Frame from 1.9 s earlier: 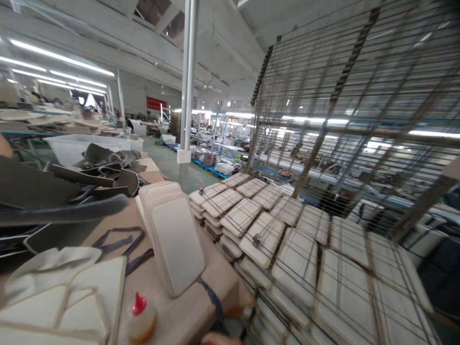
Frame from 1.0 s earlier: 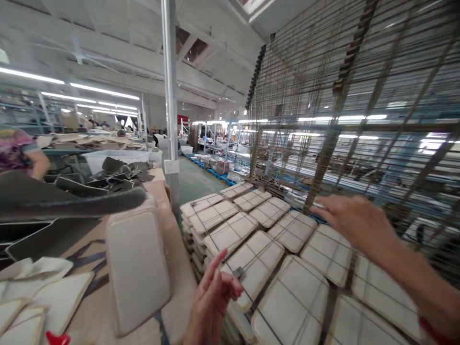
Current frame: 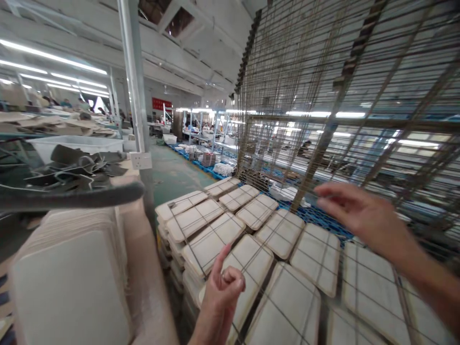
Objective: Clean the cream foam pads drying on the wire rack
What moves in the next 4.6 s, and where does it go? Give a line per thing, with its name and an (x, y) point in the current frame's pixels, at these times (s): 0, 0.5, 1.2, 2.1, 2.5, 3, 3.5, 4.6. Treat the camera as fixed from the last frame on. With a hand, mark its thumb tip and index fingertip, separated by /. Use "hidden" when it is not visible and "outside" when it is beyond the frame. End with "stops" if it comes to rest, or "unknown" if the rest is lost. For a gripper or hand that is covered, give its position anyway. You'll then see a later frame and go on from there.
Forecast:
left hand: (240, 277)/(227, 248) (251, 288)/(234, 259) (219, 337)/(212, 275) outside/(197, 289) (139, 323)/(180, 269) outside/(196, 343) outside/(164, 311) (159, 279)/(202, 261)
right hand: (324, 203)/(320, 196) (255, 301)/(252, 299) (267, 309)/(261, 316) outside outside/(251, 334) outside outside outside

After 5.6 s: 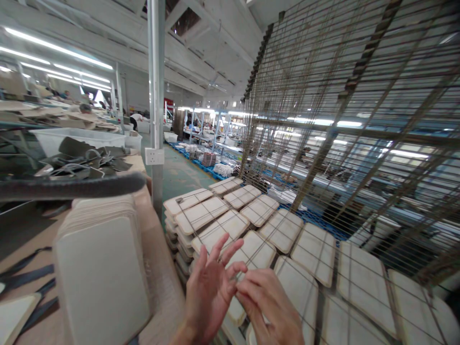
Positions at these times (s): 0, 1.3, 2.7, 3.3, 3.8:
left hand: (207, 245)/(229, 236) (227, 247)/(226, 256) (245, 270)/(245, 280) (246, 270)/(249, 281) (245, 286)/(250, 292)
right hand: (241, 296)/(235, 295) (267, 275)/(254, 267) (255, 288)/(248, 276) (266, 280)/(268, 259) (250, 290)/(243, 282)

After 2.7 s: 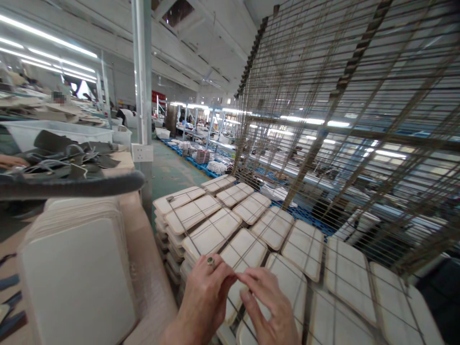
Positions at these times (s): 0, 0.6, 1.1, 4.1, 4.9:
left hand: (233, 275)/(233, 285) (234, 276)/(237, 288) (232, 295)/(238, 300) outside unknown
right hand: (243, 295)/(236, 282) (255, 286)/(257, 263) (238, 299)/(231, 290) unknown

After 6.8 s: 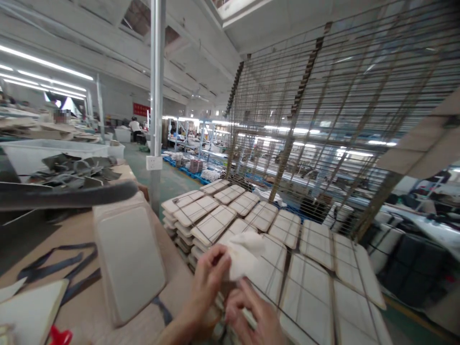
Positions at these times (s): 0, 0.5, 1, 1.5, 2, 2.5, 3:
white wiping cloth: (243, 257) (235, 253) (271, 264) (267, 256) (250, 257) (266, 263) (264, 250)
left hand: (224, 249)/(223, 257) (234, 256)/(237, 254) (200, 243)/(232, 237) (210, 265)/(245, 259) (269, 333)/(261, 255) (248, 296)/(255, 287) (254, 304)/(250, 308)

